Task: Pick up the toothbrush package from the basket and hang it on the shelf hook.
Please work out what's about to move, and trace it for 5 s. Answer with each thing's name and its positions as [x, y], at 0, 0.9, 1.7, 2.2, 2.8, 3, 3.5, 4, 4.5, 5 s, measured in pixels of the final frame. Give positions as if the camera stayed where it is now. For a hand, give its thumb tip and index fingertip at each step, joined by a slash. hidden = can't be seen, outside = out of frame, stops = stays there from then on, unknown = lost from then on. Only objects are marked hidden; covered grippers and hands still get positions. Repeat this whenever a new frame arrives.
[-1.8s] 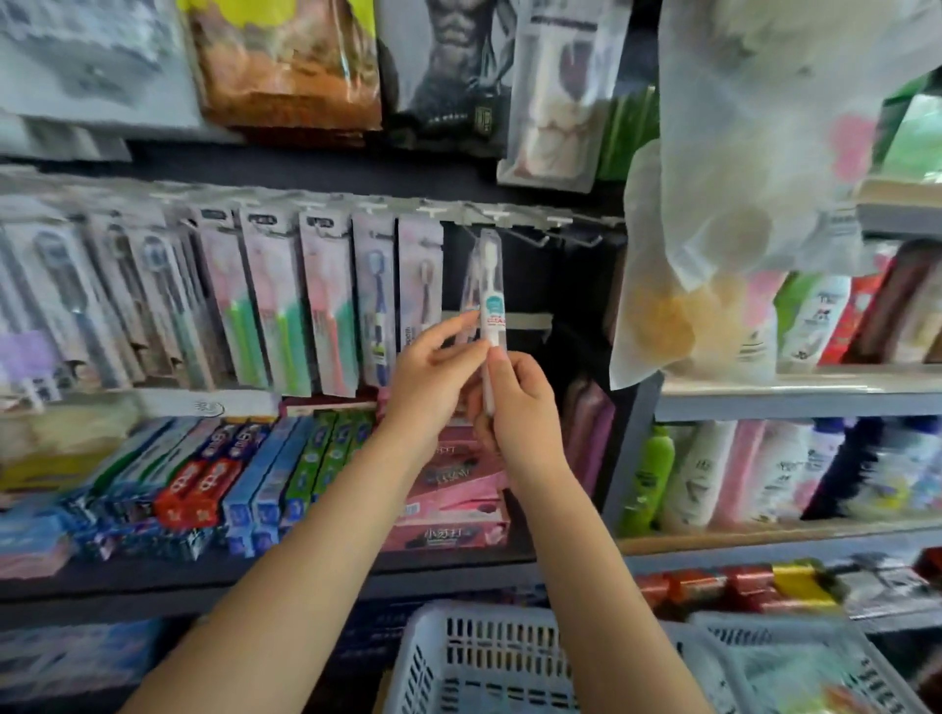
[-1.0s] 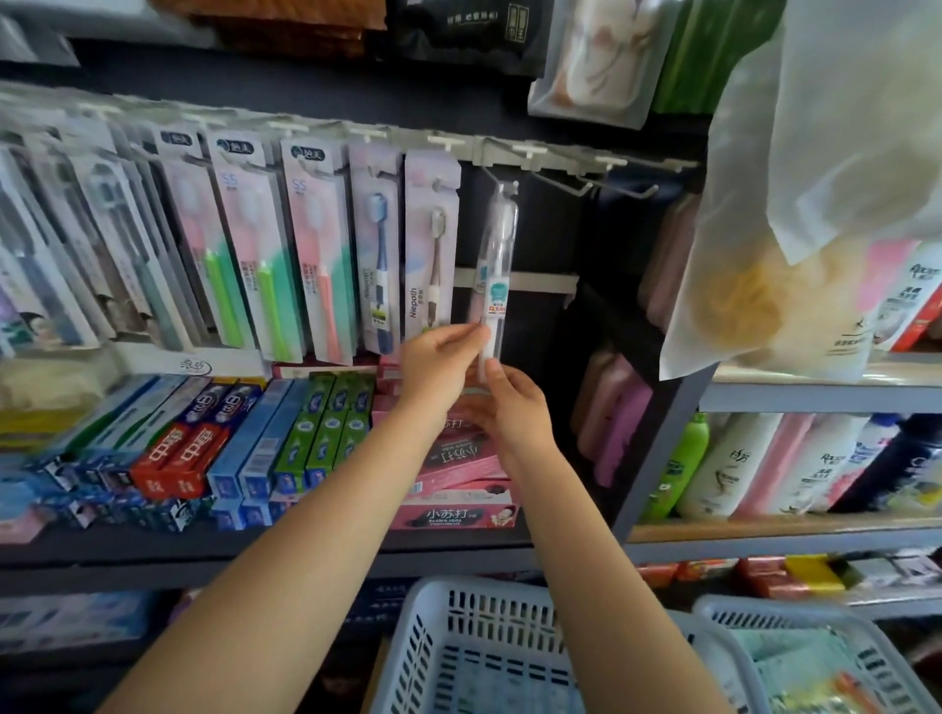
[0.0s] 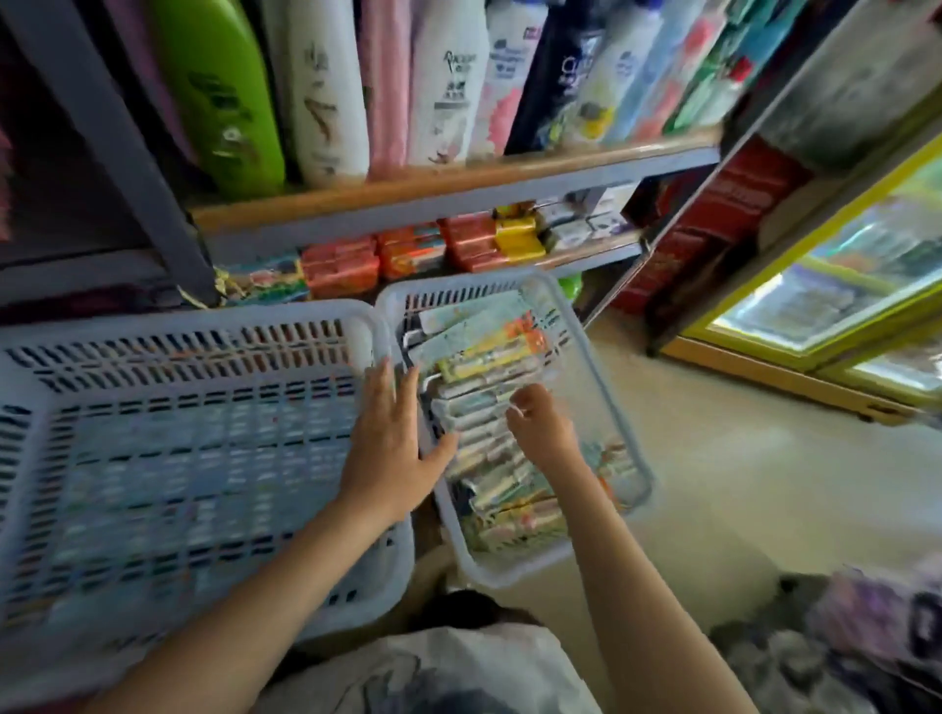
white toothbrush in clear tube: hidden hidden hidden hidden [616, 334] [622, 350] [583, 349] [601, 302] [446, 295] outside
teal toothbrush in clear tube: hidden [471, 424] hidden hidden [554, 376] [552, 393] [529, 368] [538, 355] [361, 344] outside
white toothbrush case with green label: hidden hidden hidden hidden hidden hidden [512, 333] [494, 334] [306, 301] outside
white toothbrush case with green label: hidden hidden hidden [478, 404] [536, 335] [526, 357] [491, 352] [471, 354] [292, 340] outside
left hand: [459, 423]/[411, 360] [450, 405]/[407, 353] [450, 403]/[407, 352] [447, 405]/[406, 354] [549, 319]/[569, 340] [577, 356]/[570, 343] [555, 346]/[536, 339] [528, 365]/[513, 353] [376, 357]/[362, 321] outside
right hand: [509, 413]/[514, 405] [481, 450]/[473, 383] [476, 451]/[477, 411] [478, 430]/[488, 412] [544, 276]/[514, 293] [539, 282]/[499, 299] [533, 299]/[494, 314] [541, 287]/[516, 310] [386, 238]/[354, 284] outside

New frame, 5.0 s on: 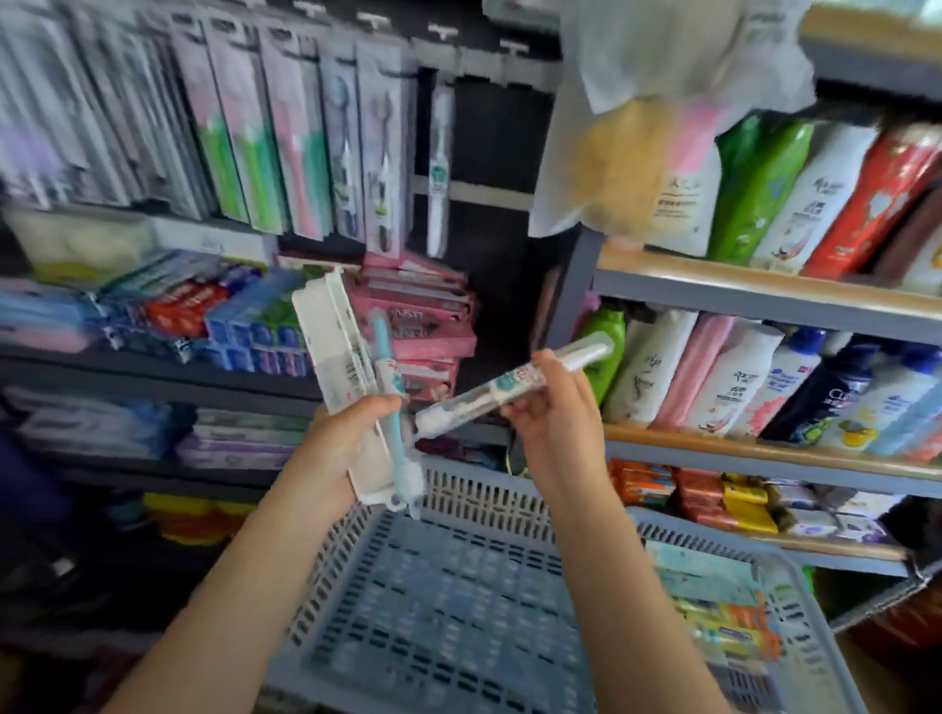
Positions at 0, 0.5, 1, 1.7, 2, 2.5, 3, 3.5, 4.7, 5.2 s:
white toothbrush in clear tube: [515, 383] [368, 251] [391, 135] [397, 139] [377, 143] [377, 143] [377, 143] [377, 143] hidden hidden
teal toothbrush in clear tube: [393, 405] [344, 307] [367, 285] [368, 284] [354, 296] [368, 321] [407, 259] [418, 209] [446, 180] [439, 166]
white toothbrush case with green label: [358, 361] hidden hidden hidden hidden hidden hidden hidden [320, 224] [357, 254]
white toothbrush case with green label: [344, 390] [277, 288] [295, 246] [304, 250] [290, 263] [323, 279] [264, 301] [295, 271] [305, 269] [335, 289]
left hand: [397, 404]/[400, 402] [334, 304]/[333, 290] [351, 269]/[341, 239] [353, 269]/[349, 240] [341, 290]/[333, 259] [358, 322]/[357, 282] [320, 314]/[309, 303] [347, 283]/[343, 273] [356, 285]/[349, 263] [355, 330]/[349, 275]
right hand: [539, 357]/[535, 364] [448, 284]/[418, 280] [437, 208]/[428, 193] [426, 191]/[415, 207] [377, 252]/[367, 279] [358, 250]/[347, 268] [422, 259]/[422, 262] [423, 243]/[407, 250] [415, 235]/[406, 256] [331, 238]/[342, 257]

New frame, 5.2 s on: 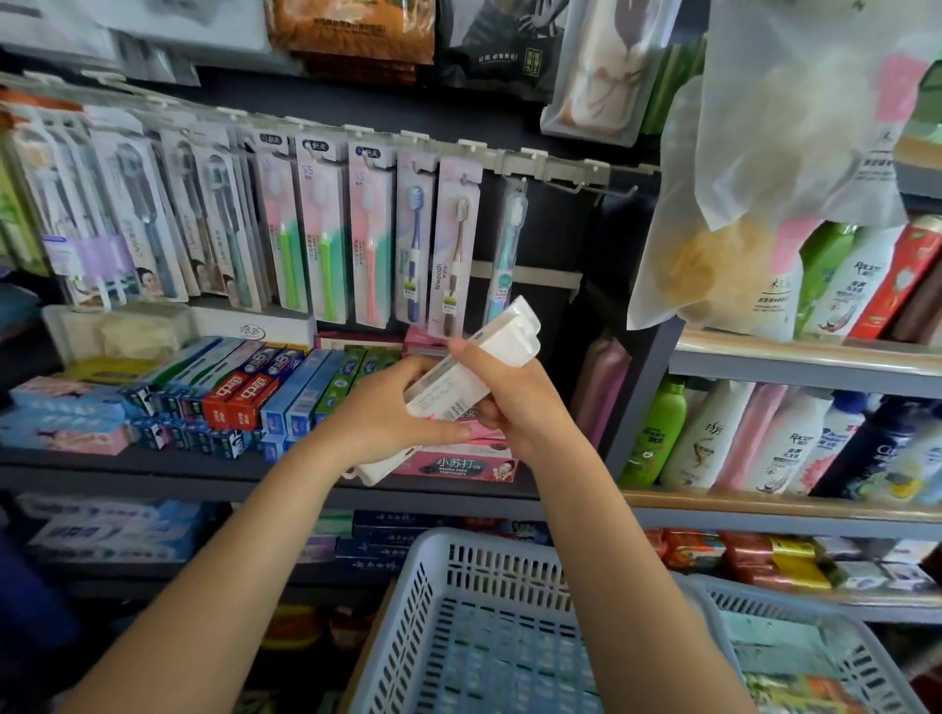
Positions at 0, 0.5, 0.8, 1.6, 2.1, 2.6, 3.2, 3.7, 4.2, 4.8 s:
white toothbrush case with green label: [471, 356] [466, 355] [379, 414] [354, 385] [207, 348] [400, 325] [598, 271] [582, 272] [578, 247] [578, 247]
white toothbrush case with green label: [449, 392] [453, 386] [358, 424] [296, 422] [143, 395] [321, 378] [499, 326] [501, 332] [581, 309] [582, 271]
left hand: [473, 432]/[453, 373] [421, 362]/[472, 402] [401, 380]/[415, 388] [324, 380]/[337, 402] [159, 405]/[168, 385] [322, 357]/[330, 363] [512, 334]/[513, 317] [513, 341]/[514, 333] [587, 322]/[588, 325] [588, 277]/[586, 291]
right hand: [451, 344]/[458, 361] [437, 377]/[447, 357] [388, 459]/[399, 400] [361, 388]/[368, 394] [231, 399]/[221, 381] [409, 356]/[398, 372] [585, 302]/[570, 307] [566, 315]/[545, 332] [568, 352]/[547, 381] [582, 303]/[557, 329]

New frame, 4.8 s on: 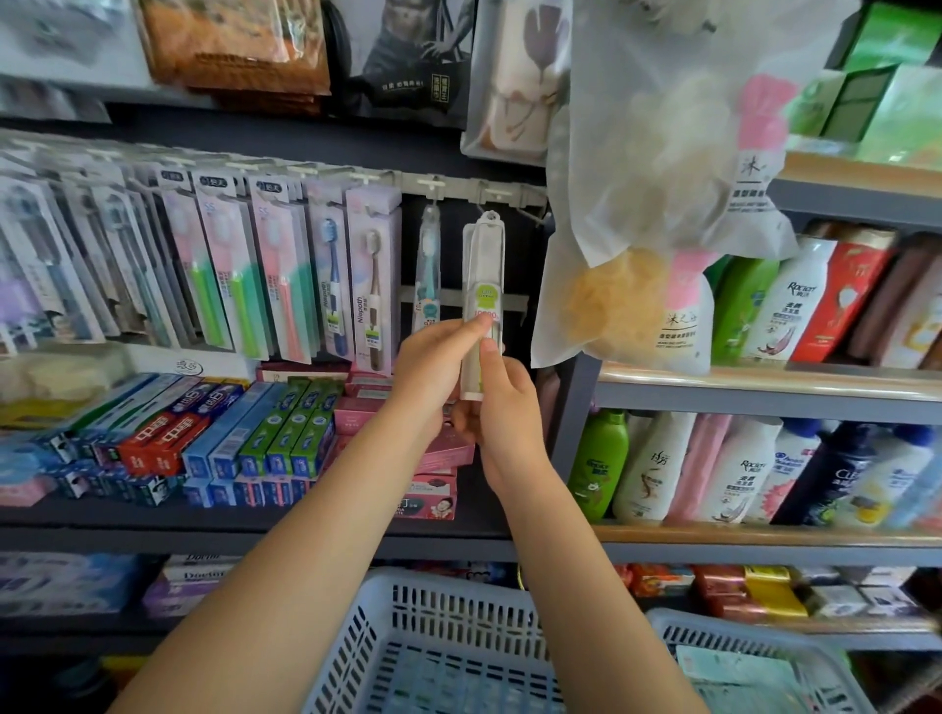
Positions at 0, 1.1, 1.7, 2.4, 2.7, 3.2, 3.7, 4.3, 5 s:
white toothbrush case with green label: [484, 306] hidden hidden hidden hidden hidden hidden [436, 309] [436, 309]
yellow toothbrush in clear tube: hidden hidden hidden hidden hidden outside outside [772, 670] [385, 501]
white toothbrush case with green label: hidden hidden hidden hidden hidden hidden outside [654, 681] [293, 502]
white toothbrush case with green label: hidden hidden hidden hidden hidden outside outside [628, 704] [294, 553]
left hand: [489, 313]/[491, 327] outside outside outside/[696, 712] outside/[696, 713] outside outside/[843, 701] [679, 699]/[664, 680] [350, 530]/[358, 527]
right hand: [484, 340]/[465, 367] outside outside outside outside outside [831, 699]/outside [718, 615]/[720, 644] [418, 515]/[408, 507]

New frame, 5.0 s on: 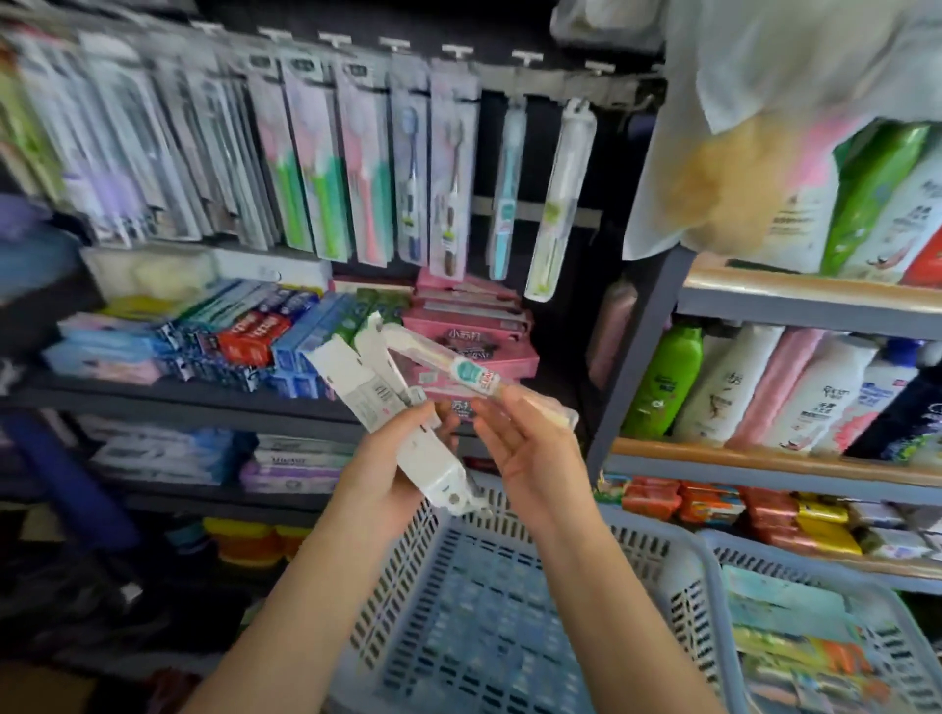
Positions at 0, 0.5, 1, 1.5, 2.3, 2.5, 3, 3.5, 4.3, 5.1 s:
yellow toothbrush in clear tube: [474, 375] [463, 312] [461, 279] [524, 185] [516, 199] [508, 190] stops
white toothbrush case with green label: [387, 375] [363, 304] [410, 247] [450, 204] [462, 253] [477, 267] [492, 315] [466, 343] [549, 269] [566, 200]
white toothbrush case with green label: [389, 420] [366, 353] [394, 284] [430, 241] [422, 279] [436, 301] [448, 339] [310, 325] [407, 320] [429, 311]
left hand: [437, 405]/[444, 404] [425, 336]/[419, 328] [459, 292]/[451, 273] [492, 244]/[482, 233] [468, 276]/[468, 265] [471, 285]/[482, 286] [481, 335]/[483, 333] [352, 323]/[348, 318] [408, 280]/[429, 315] [434, 268]/[452, 296]
right hand: [504, 392]/[491, 388] [494, 325]/[492, 325] [476, 316]/[460, 313] [521, 219]/[507, 238] [501, 271]/[484, 299] [495, 274]/[471, 301] [518, 354]/[492, 294] [510, 360]/[521, 336] [542, 292]/[534, 297] [567, 225]/[554, 229]

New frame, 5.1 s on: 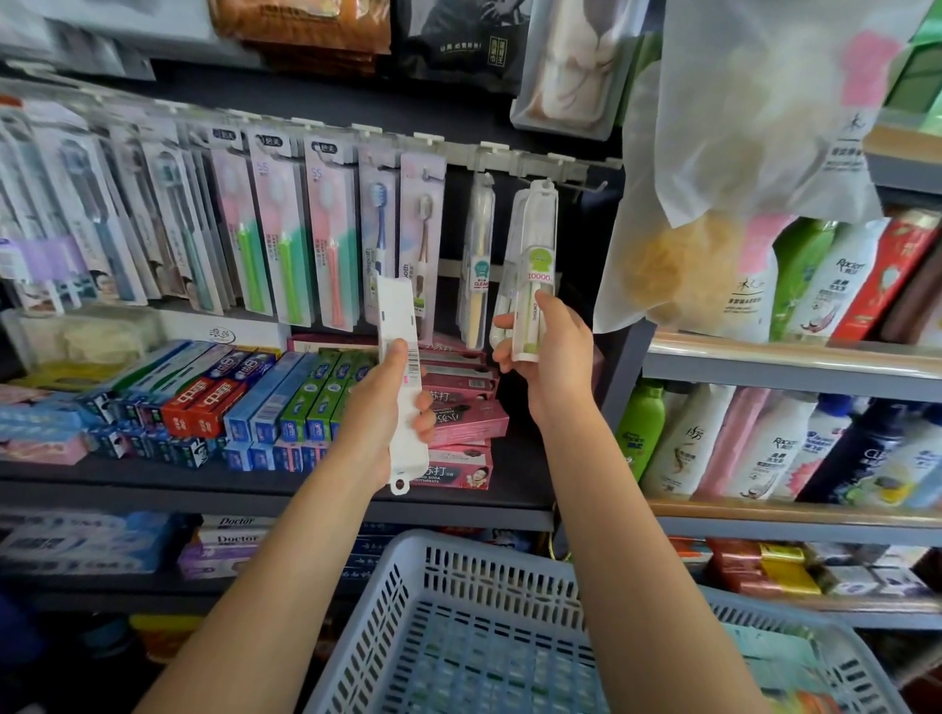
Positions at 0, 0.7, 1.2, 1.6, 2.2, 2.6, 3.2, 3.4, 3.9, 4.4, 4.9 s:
white toothbrush case with green label: [402, 383] [432, 394] [437, 441] [440, 403] [550, 275] [544, 277] [534, 274] [531, 270] [523, 358] hidden hidden
left hand: [407, 339]/[424, 365] [449, 398]/[446, 378] [442, 456]/[433, 409] [473, 418]/[470, 420] [558, 300]/[558, 311] [543, 304]/[549, 313] [530, 345]/[516, 340] [525, 345]/[516, 343] [628, 638]/[613, 612] outside outside
right hand: [538, 297]/[525, 299] [503, 360]/[489, 390] [490, 410]/[483, 423] [502, 444]/[467, 449] [553, 310]/[525, 335] [546, 312]/[522, 336] [529, 356]/[502, 370] [524, 352]/[501, 368] [676, 591]/[679, 598] outside outside

